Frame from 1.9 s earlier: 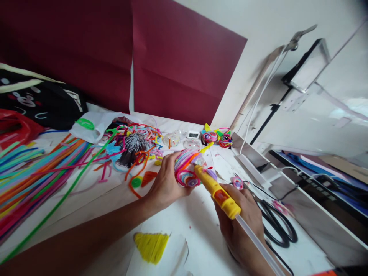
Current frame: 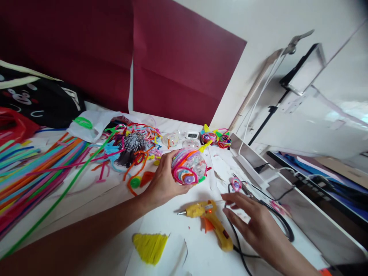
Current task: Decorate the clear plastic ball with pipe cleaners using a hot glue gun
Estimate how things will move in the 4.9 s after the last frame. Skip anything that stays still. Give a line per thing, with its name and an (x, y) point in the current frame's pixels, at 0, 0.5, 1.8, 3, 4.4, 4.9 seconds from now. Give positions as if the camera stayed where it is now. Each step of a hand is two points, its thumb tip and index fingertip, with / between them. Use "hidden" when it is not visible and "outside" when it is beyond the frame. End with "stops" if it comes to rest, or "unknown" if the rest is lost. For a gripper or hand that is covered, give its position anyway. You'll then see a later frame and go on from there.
clear plastic ball decorated with pipe cleaners: (189, 167) (190, 172) (184, 172) (179, 174) (181, 176) (180, 177)
left hand: (190, 182)/(179, 151) (193, 189)/(187, 156) (189, 187)/(181, 158) (182, 190)/(177, 159) (176, 174)/(183, 168) (176, 175)/(187, 168)
right hand: (226, 209)/(219, 198) (211, 185)/(196, 168) (199, 185)/(187, 168) (189, 184)/(181, 170) (188, 183)/(181, 170) (188, 184)/(181, 172)

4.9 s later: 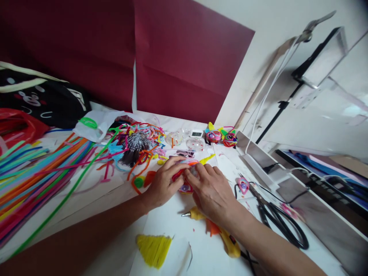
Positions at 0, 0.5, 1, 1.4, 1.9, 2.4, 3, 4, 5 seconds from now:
clear plastic ball decorated with pipe cleaners: (184, 177) (185, 177) (186, 177) (187, 176) (187, 176) (187, 176) (194, 176) (192, 176) (190, 175)
left hand: (180, 176)/(191, 168) (179, 175)/(191, 170) (180, 174)/(190, 170) (182, 172)/(187, 171) (182, 172)/(187, 172) (187, 180)/(189, 173) (188, 185)/(191, 175) (180, 180)/(184, 169) (177, 180)/(181, 168)
right hand: (192, 185)/(185, 173) (193, 184)/(185, 173) (201, 183)/(192, 172) (199, 183)/(190, 171) (199, 183)/(189, 171) (197, 183)/(190, 172) (230, 198)/(217, 185) (258, 227)/(243, 215) (261, 238)/(251, 223)

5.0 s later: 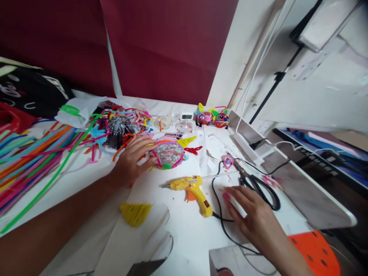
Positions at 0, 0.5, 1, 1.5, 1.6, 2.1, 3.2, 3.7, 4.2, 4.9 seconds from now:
yellow hot glue gun: (191, 186) (192, 186) (191, 186) (190, 186) (190, 187) (195, 184) (214, 133) (211, 131) (184, 130) (182, 123)
left hand: (155, 159)/(158, 148) (157, 161)/(160, 149) (157, 163)/(160, 151) (156, 164)/(160, 151) (157, 164)/(159, 150) (157, 165)/(158, 149) (156, 170)/(153, 143) (162, 172)/(155, 143) (163, 172)/(156, 145) (163, 169)/(156, 144)
right hand: (228, 203)/(223, 191) (195, 202)/(199, 188) (198, 200)/(198, 185) (198, 200)/(196, 184) (198, 201)/(197, 185) (205, 204)/(204, 184) (216, 162)/(228, 143) (202, 155)/(211, 147) (171, 151)/(185, 141) (180, 140)/(186, 127)

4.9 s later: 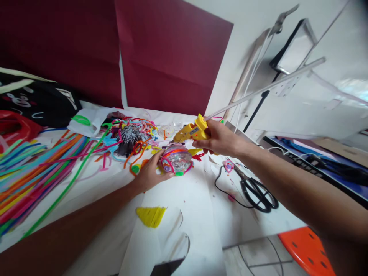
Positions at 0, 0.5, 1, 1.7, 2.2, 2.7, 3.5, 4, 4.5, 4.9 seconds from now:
yellow hot glue gun: (194, 131) (188, 135) (182, 138) (179, 140) (183, 140) (183, 140) (178, 142) (181, 139) (179, 140) (175, 142)
right hand: (193, 146)/(199, 135) (190, 147)/(195, 139) (187, 149)/(192, 143) (184, 150)/(188, 144) (189, 149)/(192, 143) (189, 149)/(194, 143) (184, 150)/(186, 144) (187, 148)/(192, 142) (185, 149)/(189, 142) (182, 149)/(186, 143)

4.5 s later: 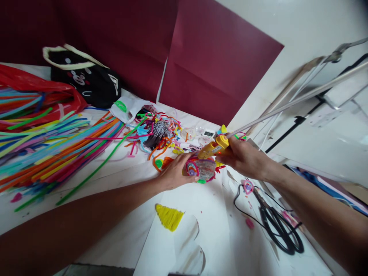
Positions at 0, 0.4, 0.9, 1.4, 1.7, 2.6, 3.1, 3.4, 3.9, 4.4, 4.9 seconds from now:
yellow hot glue gun: (215, 146) (210, 147) (215, 145) (211, 146) (210, 146) (213, 145) (213, 145) (215, 144) (218, 145) (230, 143) (250, 188)
left hand: (198, 178)/(195, 152) (198, 178)/(195, 153) (198, 178)/(196, 153) (198, 178)/(195, 153) (198, 178)/(195, 153) (198, 178)/(195, 153) (198, 178)/(195, 154) (198, 178)/(195, 153) (198, 178)/(195, 153) (198, 178)/(195, 153) (196, 169)/(194, 146)
right hand: (219, 157)/(226, 152) (216, 156)/(222, 152) (220, 156)/(227, 150) (216, 155)/(223, 151) (215, 155)/(220, 150) (216, 155)/(226, 148) (216, 155)/(226, 149) (218, 155)/(226, 149) (221, 155)/(230, 149) (227, 152)/(234, 148) (250, 198)/(253, 196)

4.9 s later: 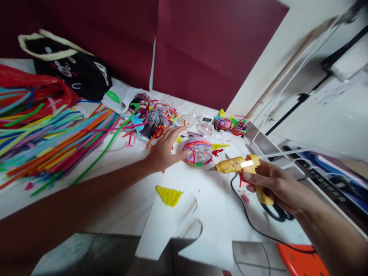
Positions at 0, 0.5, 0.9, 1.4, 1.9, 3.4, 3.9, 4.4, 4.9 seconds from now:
yellow hot glue gun: (241, 166) (227, 184) (220, 182) stops
yellow pipe cleaner triangle: (169, 195) (172, 196) (174, 161) (181, 135) (187, 137) (189, 139) (187, 138) (183, 138) (183, 137)
left hand: (190, 153)/(187, 131) (170, 200)/(171, 191) (171, 161)/(172, 165) (179, 134)/(181, 132) (184, 134)/(187, 133) (189, 135)/(190, 135) (188, 136)/(188, 135) (184, 136)/(184, 135) (184, 136)/(185, 134)
right hand: (240, 174)/(244, 173) (227, 193)/(229, 188) (230, 188)/(228, 176) (235, 189)/(232, 180) (234, 189)/(231, 180) (220, 147)/(214, 144) (219, 146)/(210, 143) (216, 143)/(207, 141) (211, 140)/(208, 138)

